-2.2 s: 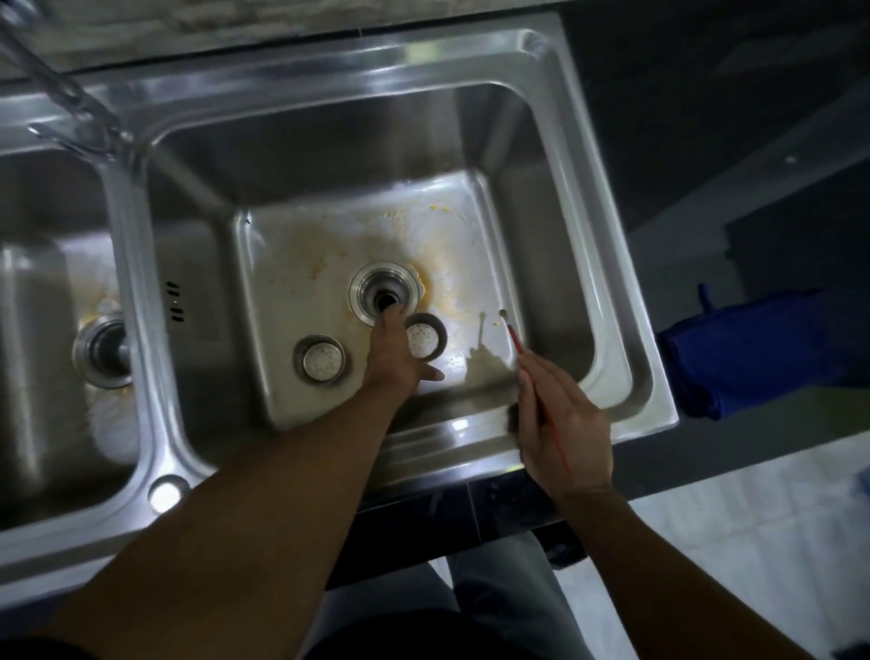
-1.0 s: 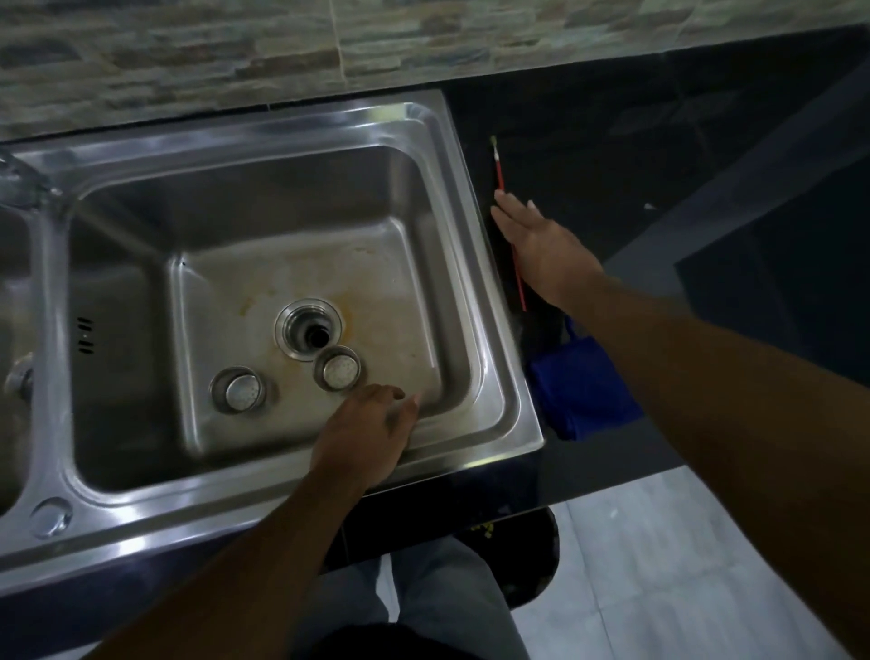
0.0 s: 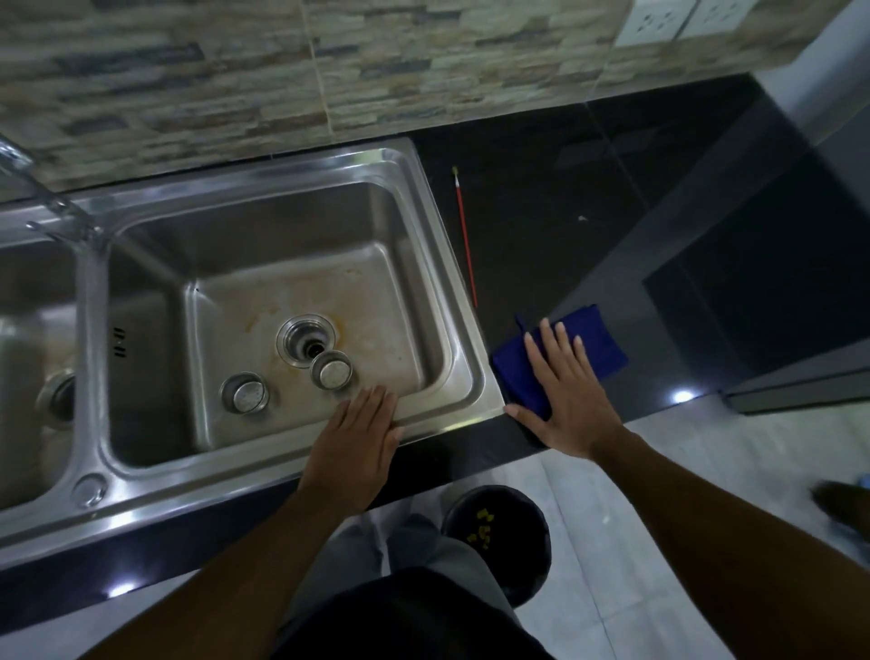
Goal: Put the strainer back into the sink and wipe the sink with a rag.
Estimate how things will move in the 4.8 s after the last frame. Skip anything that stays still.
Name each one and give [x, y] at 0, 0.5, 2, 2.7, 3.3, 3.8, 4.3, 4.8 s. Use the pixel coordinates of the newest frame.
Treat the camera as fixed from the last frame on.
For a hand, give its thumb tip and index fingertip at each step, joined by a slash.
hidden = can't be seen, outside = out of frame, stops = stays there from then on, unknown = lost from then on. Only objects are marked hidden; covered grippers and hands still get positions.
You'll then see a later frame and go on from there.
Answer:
blue rag: [557, 358] [503, 366] [240, 398] [32, 399] [20, 336] outside outside outside
left hand: [396, 428]/[388, 394] [447, 411]/[449, 347] [229, 407]/[235, 373] outside outside outside outside outside
right hand: [510, 402]/[532, 336] [475, 371]/[481, 339] [282, 399]/[240, 375] [41, 433]/[33, 407] [51, 359]/[41, 326] [44, 295]/outside outside outside

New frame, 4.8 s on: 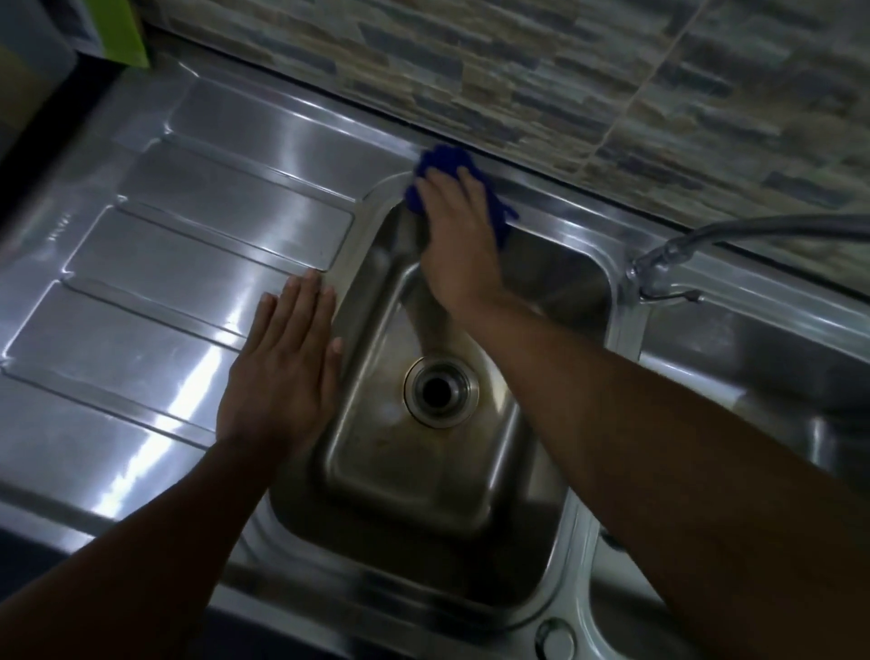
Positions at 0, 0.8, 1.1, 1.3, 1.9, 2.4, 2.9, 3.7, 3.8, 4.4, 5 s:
blue rag: [458, 199] [585, 354] [563, 416] [564, 416] [369, 572] [297, 403] [306, 387] [403, 207] [422, 212] [438, 319] [436, 325]
left hand: [337, 342]/[324, 291] [333, 342]/[323, 291] [330, 347]/[321, 293] [289, 396]/[282, 339] [187, 449]/[197, 386] [185, 441]/[173, 377] [196, 340]/[181, 283] [280, 302]/[262, 248] [288, 300]/[267, 244] [339, 295]/[324, 241] [339, 297]/[324, 240]
right hand: [448, 241]/[430, 175] [563, 402]/[565, 341] [552, 466]/[535, 385] [554, 463]/[544, 390] [394, 581]/[350, 561] [322, 443]/[301, 393] [336, 430]/[300, 371] [430, 249]/[409, 196] [444, 249]/[432, 204] [401, 323]/[423, 284] [401, 334]/[397, 303]

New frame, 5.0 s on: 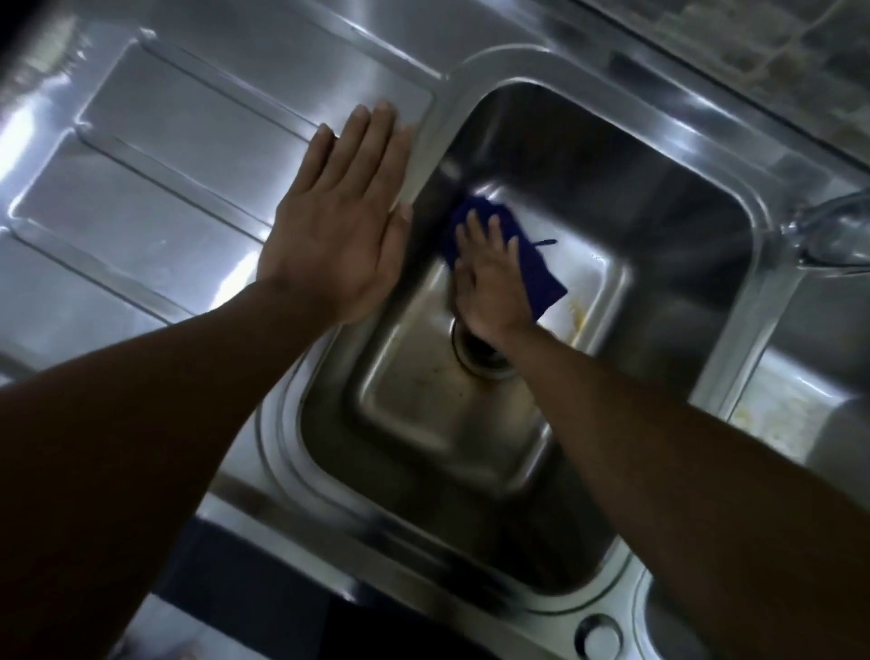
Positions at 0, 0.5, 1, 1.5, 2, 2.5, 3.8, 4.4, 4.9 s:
blue rag: [503, 261] [436, 303] [427, 351] [529, 404] [470, 241] [501, 250] [437, 395] [594, 328] [464, 471]
right hand: [461, 265]/[461, 228] [438, 342]/[416, 308] [404, 383]/[394, 338] [484, 413]/[546, 374] [441, 257]/[475, 223] [504, 249]/[510, 201] [435, 426]/[409, 393] [579, 333]/[587, 296] [474, 442]/[464, 424]

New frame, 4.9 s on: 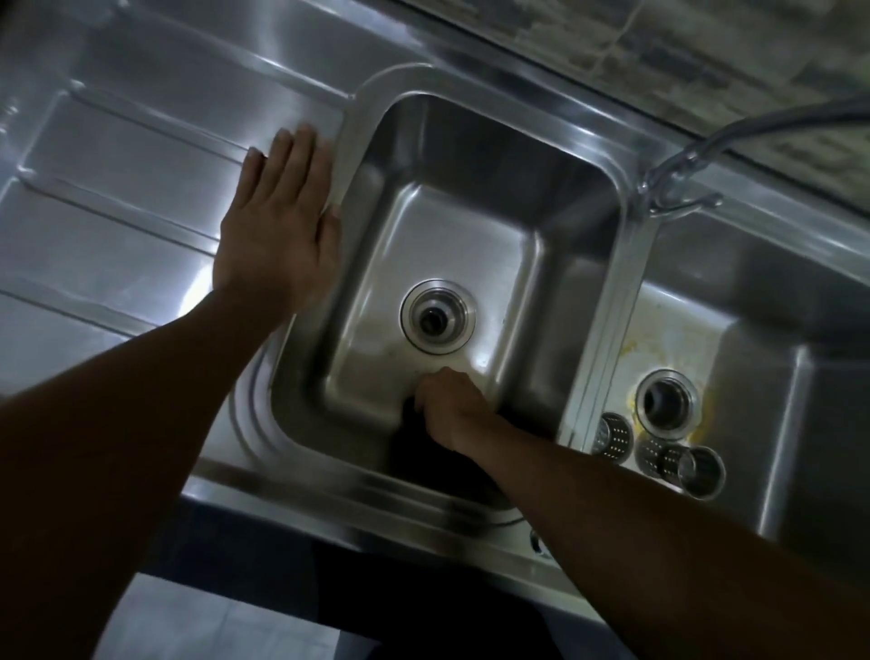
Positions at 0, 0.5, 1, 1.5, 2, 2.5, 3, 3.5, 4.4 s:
blue rag: [428, 435] [506, 494] [575, 443] [617, 367] [662, 233] [771, 238] [747, 228] outside outside
left hand: [332, 206]/[317, 141] [347, 256]/[323, 209] [488, 505]/[464, 457] [490, 500]/[483, 436] [551, 446]/[515, 377] [664, 319]/[652, 262] [662, 318]/[646, 265] [668, 325]/[644, 270] [635, 474]/[624, 411]
right hand: [432, 408]/[422, 396] [493, 475]/[482, 449] [562, 489]/[556, 430] [606, 386]/[634, 335] [640, 269]/[666, 219] [775, 277]/[803, 216] [725, 273]/[756, 201] outside outside

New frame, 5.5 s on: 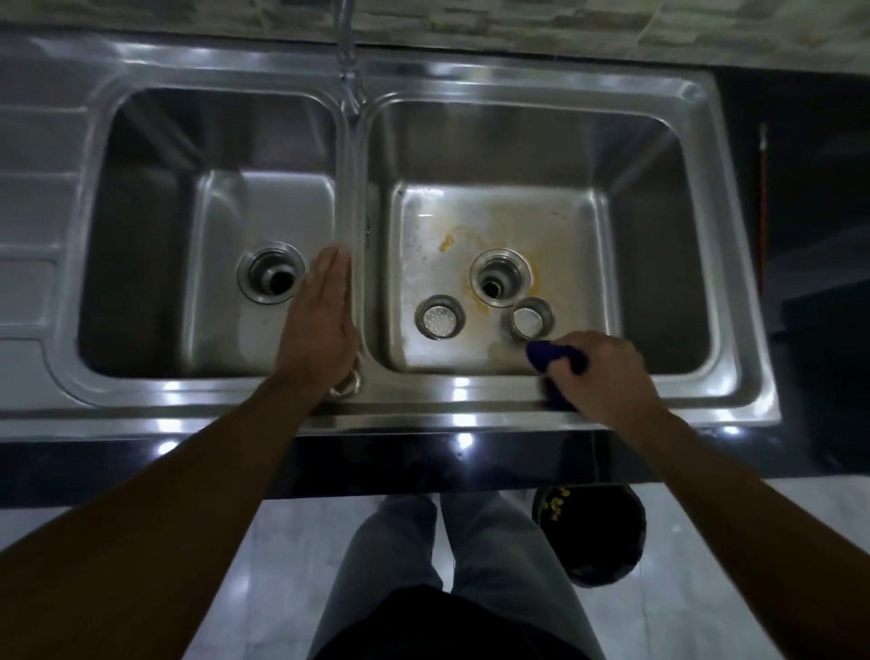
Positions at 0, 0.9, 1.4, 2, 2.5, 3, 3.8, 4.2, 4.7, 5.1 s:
blue rag: [556, 365] [406, 194] [556, 205] [419, 217] [589, 259] [546, 259] [581, 256] [557, 284] [573, 281] [546, 327]
perforated metal strainer cup: [530, 320] [530, 320] [530, 320] [530, 320] [530, 320] [530, 320] [530, 320] [503, 282] [487, 296] [484, 307]
left hand: [337, 304]/[338, 251] [387, 188]/[371, 151] [389, 195]/[376, 159] [386, 195]/[364, 151] [386, 196]/[366, 152] [386, 199]/[367, 155] [523, 347]/[534, 289] [501, 310]/[492, 261] [496, 325]/[482, 277] [494, 337]/[476, 288]
right hand: [559, 360]/[557, 358] [395, 219]/[401, 188] [542, 227]/[547, 192] [418, 262]/[398, 215] [570, 272]/[574, 236] [560, 290]/[525, 256] [581, 269]/[569, 234] [567, 310]/[534, 275] [568, 298]/[553, 268] [562, 343]/[530, 329]

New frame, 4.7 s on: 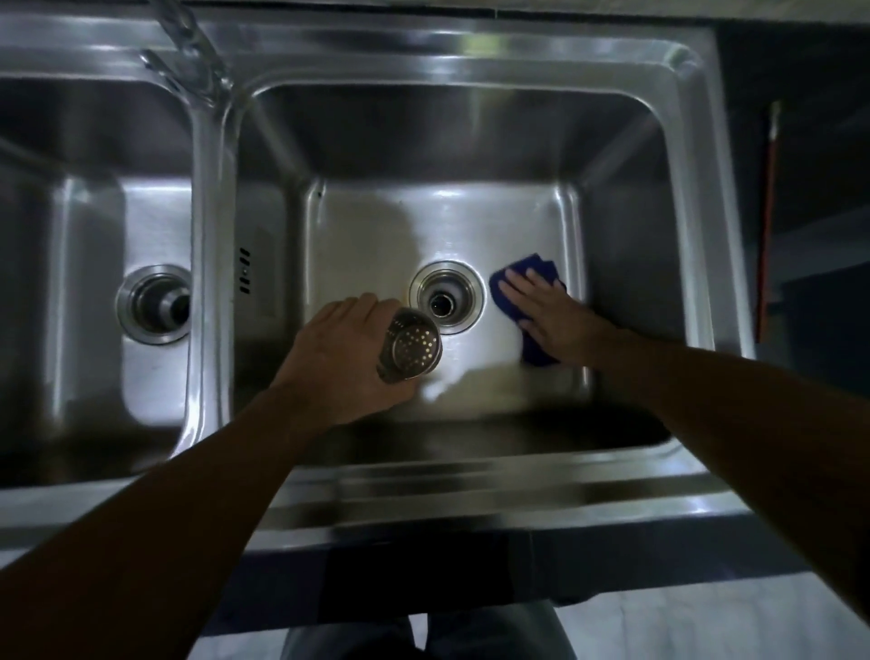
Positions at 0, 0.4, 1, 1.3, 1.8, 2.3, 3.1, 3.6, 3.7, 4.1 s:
blue rag: [531, 302] [499, 357] [472, 360] [468, 360] [474, 322] [550, 310] [523, 358] [519, 370] [510, 371] [446, 365]
perforated metal strainer cup: [409, 344] [410, 353] [399, 334] [411, 325] [435, 294] [444, 258] [500, 234] stops
perforated metal strainer cup: [373, 357] [373, 357] [373, 357] [373, 357] [373, 357] [373, 357] [373, 355] [372, 353] [373, 355] [348, 295]
left hand: [416, 387]/[402, 319] [418, 396]/[398, 330] [409, 376]/[393, 307] [425, 369]/[400, 295] [447, 336]/[421, 275] [457, 295]/[426, 250] [521, 271]/[487, 199] [410, 382]/[380, 320] [397, 390]/[373, 323] [360, 333]/[340, 274]
right hand: [526, 322]/[507, 285] [518, 378]/[481, 359] [463, 381]/[455, 351] [447, 323]/[422, 324] [458, 293]/[437, 279] [554, 274]/[550, 258] [526, 380]/[522, 338] [516, 380]/[507, 351] [508, 384]/[500, 354] [461, 390]/[436, 364]

